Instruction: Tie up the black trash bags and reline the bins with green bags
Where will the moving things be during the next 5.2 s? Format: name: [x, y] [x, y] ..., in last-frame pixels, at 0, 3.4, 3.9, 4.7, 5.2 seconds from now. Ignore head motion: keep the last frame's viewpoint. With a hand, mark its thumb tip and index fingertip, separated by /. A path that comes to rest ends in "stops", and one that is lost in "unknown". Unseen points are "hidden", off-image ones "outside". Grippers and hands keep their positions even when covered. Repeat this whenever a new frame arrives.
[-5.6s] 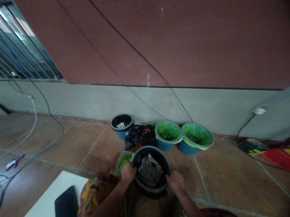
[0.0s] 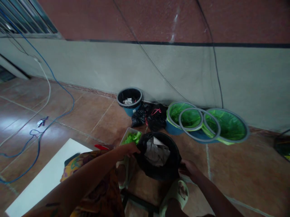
black trash bag with red drawstring: [158, 156] [157, 147] [156, 148] [155, 146] [155, 144]
left hand: [140, 154]/[137, 154] [138, 130]/[138, 135] [140, 131]/[140, 127] [141, 130]/[142, 130] [131, 127]/[135, 124]
right hand: [179, 163]/[180, 163] [181, 146]/[178, 150] [176, 150]/[174, 152] [171, 140]/[170, 140] [179, 144]/[177, 142]

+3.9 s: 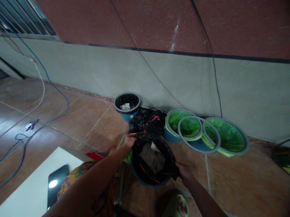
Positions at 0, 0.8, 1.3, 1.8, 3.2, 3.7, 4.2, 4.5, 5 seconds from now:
black trash bag with red drawstring: [155, 159] [153, 157] [153, 155] [153, 153] [153, 155] [154, 155] [155, 152] [156, 153] [154, 159]
left hand: [137, 139]/[138, 135] [139, 139]/[140, 139] [128, 135]/[132, 131] [126, 130]/[130, 129] unknown
right hand: [175, 162]/[173, 164] [170, 151]/[169, 150] [178, 155]/[176, 153] [182, 158]/[178, 156] [169, 150]/[166, 149] [172, 142]/[172, 145] [176, 141]/[174, 139] [181, 139]/[181, 138] [175, 140]/[175, 138]

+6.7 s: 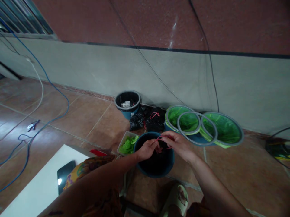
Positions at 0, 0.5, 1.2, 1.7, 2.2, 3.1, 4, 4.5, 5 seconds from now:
left hand: [159, 141]/[160, 149] [155, 133]/[153, 140] [161, 155]/[165, 156] [160, 140]/[159, 147] [156, 143]/[156, 146] [153, 140]/[157, 139] [155, 140]/[155, 142] [153, 141]/[153, 145] unknown
right hand: [163, 138]/[162, 138] [173, 156]/[173, 157] [161, 141]/[163, 149] unknown

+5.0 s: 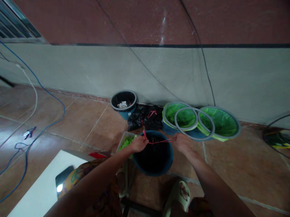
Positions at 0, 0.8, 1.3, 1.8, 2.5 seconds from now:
right hand: [173, 140]/[174, 141] [159, 135]/[156, 135] [159, 147]/[154, 146] [160, 148]/[157, 149] [155, 142]/[150, 143]

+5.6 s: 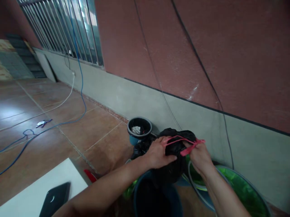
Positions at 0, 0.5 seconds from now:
black trash bag with red drawstring: [173, 156] [162, 151]
left hand: [176, 159]/[177, 140] [157, 150]/[156, 139]
right hand: [181, 140]/[177, 138] [166, 148]/[168, 142]

